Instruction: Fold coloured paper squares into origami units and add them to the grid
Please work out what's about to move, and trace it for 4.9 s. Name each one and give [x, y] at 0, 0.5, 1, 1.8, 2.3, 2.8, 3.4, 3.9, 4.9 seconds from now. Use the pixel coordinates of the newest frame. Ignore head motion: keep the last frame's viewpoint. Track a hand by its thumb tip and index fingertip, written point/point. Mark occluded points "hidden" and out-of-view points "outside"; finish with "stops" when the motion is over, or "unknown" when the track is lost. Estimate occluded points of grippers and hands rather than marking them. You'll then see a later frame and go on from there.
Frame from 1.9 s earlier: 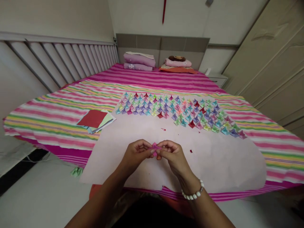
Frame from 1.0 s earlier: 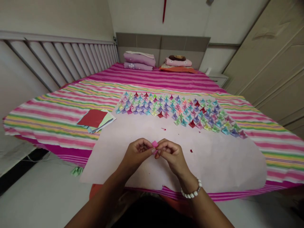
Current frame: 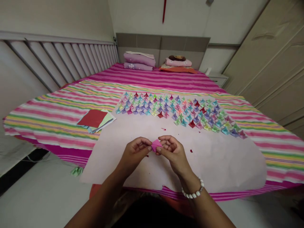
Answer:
pink origami unit: [156, 145] [155, 146] [155, 145] [153, 143] [156, 151] [158, 149] [161, 151] [163, 151] [162, 144]
left hand: [153, 148]/[151, 145] [153, 145]/[149, 143] [153, 146]/[149, 140] [155, 145]/[153, 145] [157, 150]/[158, 149] [158, 148]/[159, 146] [160, 150]/[159, 149] [163, 150]/[158, 149] [160, 145]/[159, 143]
right hand: [157, 148]/[159, 139] [156, 148]/[158, 139] [156, 147]/[158, 139] [157, 147]/[159, 134] [159, 150]/[158, 148] [160, 148]/[162, 148] [164, 151]/[163, 148] [165, 151]/[164, 148] [162, 146]/[161, 144]

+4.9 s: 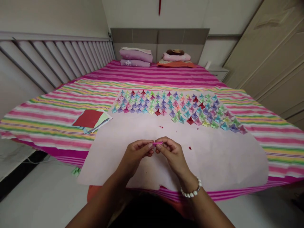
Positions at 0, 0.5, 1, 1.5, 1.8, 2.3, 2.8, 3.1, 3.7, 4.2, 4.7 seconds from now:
pink origami unit: [157, 144] [156, 143] [155, 143] [155, 144] [155, 144] [156, 145] [156, 149] [154, 146] [152, 144] [152, 140] [152, 135]
left hand: [154, 144]/[154, 143] [153, 144]/[155, 142] [156, 146]/[155, 141] [155, 145]/[155, 143] [155, 146]/[155, 144] [154, 145]/[153, 148] [156, 146]/[154, 150] [153, 142]/[149, 151] [150, 141]/[152, 142] [151, 140]/[153, 140] [152, 135]/[154, 135]
right hand: [156, 145]/[156, 144] [157, 144]/[155, 143] [157, 144]/[155, 142] [157, 146]/[156, 143] [157, 145]/[156, 143] [156, 145]/[155, 146] [157, 143]/[156, 150] [159, 140]/[153, 142] [157, 141]/[157, 143] [156, 140]/[156, 137] [153, 134]/[153, 134]

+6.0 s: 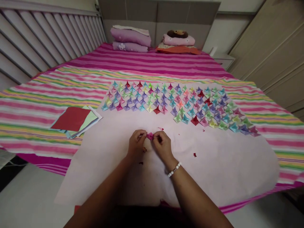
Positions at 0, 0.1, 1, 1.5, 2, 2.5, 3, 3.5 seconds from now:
pink origami unit: [150, 136] [150, 136] [150, 139] [151, 138] [151, 138] [151, 137] [151, 136] [167, 119]
left hand: [145, 134]/[147, 134] [145, 134]/[146, 134] [145, 138]/[151, 137] [146, 139]/[151, 136] [148, 137]/[153, 137] [148, 137]/[152, 138] [148, 136]/[150, 129] [138, 144]/[139, 139]
right hand: [155, 137]/[154, 139] [155, 138]/[154, 139] [156, 138]/[151, 139] [155, 139]/[151, 137] [155, 139]/[150, 138] [155, 141]/[149, 138] [157, 139]/[152, 139] [170, 123]/[165, 123]

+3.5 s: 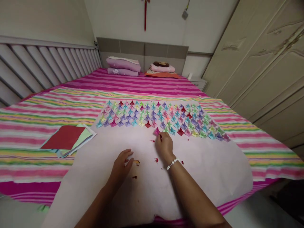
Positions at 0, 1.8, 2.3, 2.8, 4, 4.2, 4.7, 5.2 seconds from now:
red paper square: [64, 137] [64, 137] [64, 137] [64, 137] [66, 137] [66, 137] [67, 135] [78, 136]
left hand: [132, 158]/[133, 153] [127, 165]/[130, 161] [108, 158]/[109, 154] [99, 154]/[100, 151] [75, 149]/[68, 136] [73, 148]/[65, 136] [61, 145]/[59, 137] [59, 145]/[61, 139]

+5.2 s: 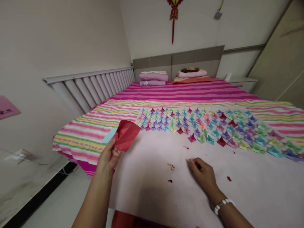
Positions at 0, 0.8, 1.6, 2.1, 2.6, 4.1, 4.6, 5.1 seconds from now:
red paper square: [126, 135] [171, 167] [170, 175] [164, 174] [161, 167] [164, 168] [174, 179] [175, 178]
left hand: [116, 140]/[117, 135] [149, 158]/[153, 152] [169, 177]/[166, 172] [161, 162]/[165, 163] [163, 163]/[165, 160] [168, 170]/[168, 172] [175, 179]/[174, 178] [172, 177]/[166, 166]
right hand: [189, 160]/[193, 167] [184, 160]/[186, 169] [173, 174]/[175, 160] [171, 178]/[173, 181] [182, 174]/[178, 161] [175, 175]/[178, 176] [175, 175]/[175, 173] [176, 173]/[174, 168]

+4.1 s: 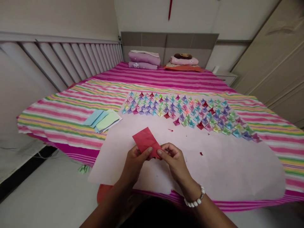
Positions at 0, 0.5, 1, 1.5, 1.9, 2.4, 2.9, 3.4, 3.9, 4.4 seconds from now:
red paper square: [148, 144] [156, 152] [157, 152] [158, 157] [161, 161] [158, 154] [157, 158] [158, 157] [159, 154] [155, 155]
left hand: [152, 148]/[152, 150] [158, 154]/[156, 154] [155, 153]/[151, 144] [155, 152]/[154, 151] [157, 155]/[157, 153] [153, 150]/[153, 150] [155, 152]/[158, 154] [155, 152]/[155, 152] [155, 151]/[154, 151] [156, 148]/[156, 144]
right hand: [158, 151]/[160, 152] [158, 151]/[158, 149] [159, 149]/[157, 145] [157, 150]/[160, 141] [163, 141]/[163, 144] [157, 150]/[157, 152] [160, 145]/[159, 149] [160, 149]/[159, 146] [159, 149]/[159, 151] [158, 149]/[154, 150]

